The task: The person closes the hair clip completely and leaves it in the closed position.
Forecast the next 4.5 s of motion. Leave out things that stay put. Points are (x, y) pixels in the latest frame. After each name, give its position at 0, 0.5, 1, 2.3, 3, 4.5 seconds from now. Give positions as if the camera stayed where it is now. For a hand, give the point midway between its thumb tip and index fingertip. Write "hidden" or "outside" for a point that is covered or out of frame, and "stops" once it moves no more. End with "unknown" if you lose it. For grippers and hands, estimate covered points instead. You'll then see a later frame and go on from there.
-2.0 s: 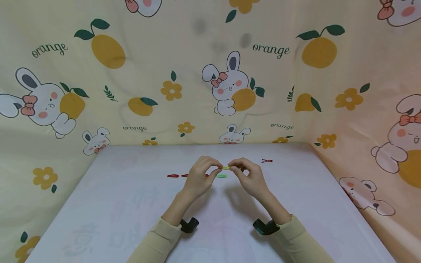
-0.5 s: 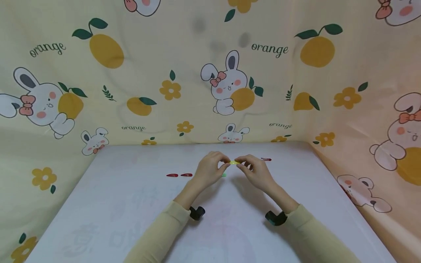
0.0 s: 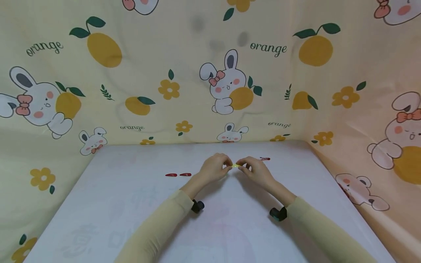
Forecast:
left hand: (235, 167) (235, 169) (235, 172) (235, 172) (237, 169) (253, 157)
right hand: (242, 166) (243, 169) (242, 172) (243, 170) (257, 155) (273, 158)

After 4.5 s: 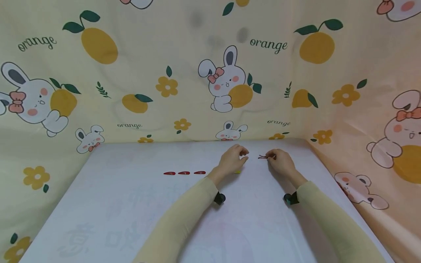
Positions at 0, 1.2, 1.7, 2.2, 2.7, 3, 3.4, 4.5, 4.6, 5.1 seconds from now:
red snap hair clip: (264, 156) (257, 157) (255, 156) (252, 152) (242, 150) (237, 151) (229, 151) (218, 158) stops
left hand: (252, 156) (257, 156) (255, 157) (252, 154) (243, 151) (237, 150) (229, 152) (218, 159) stops
right hand: (272, 157) (264, 158) (262, 155) (259, 152) (251, 151) (246, 152) (238, 152) (227, 159) stops

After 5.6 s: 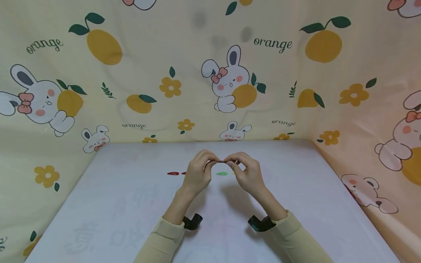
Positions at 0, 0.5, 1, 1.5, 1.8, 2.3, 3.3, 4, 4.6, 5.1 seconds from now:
red snap hair clip: (221, 161) (222, 163) (223, 160) (223, 159) (224, 159) (223, 160) (236, 158) (246, 156) (254, 158) (256, 164)
left hand: (221, 161) (223, 161) (223, 161) (225, 160) (224, 160) (224, 160) (236, 159) (247, 158) (255, 159) (257, 164)
right hand: (230, 161) (230, 162) (231, 160) (232, 158) (231, 158) (229, 160) (241, 159) (252, 157) (259, 158) (262, 164)

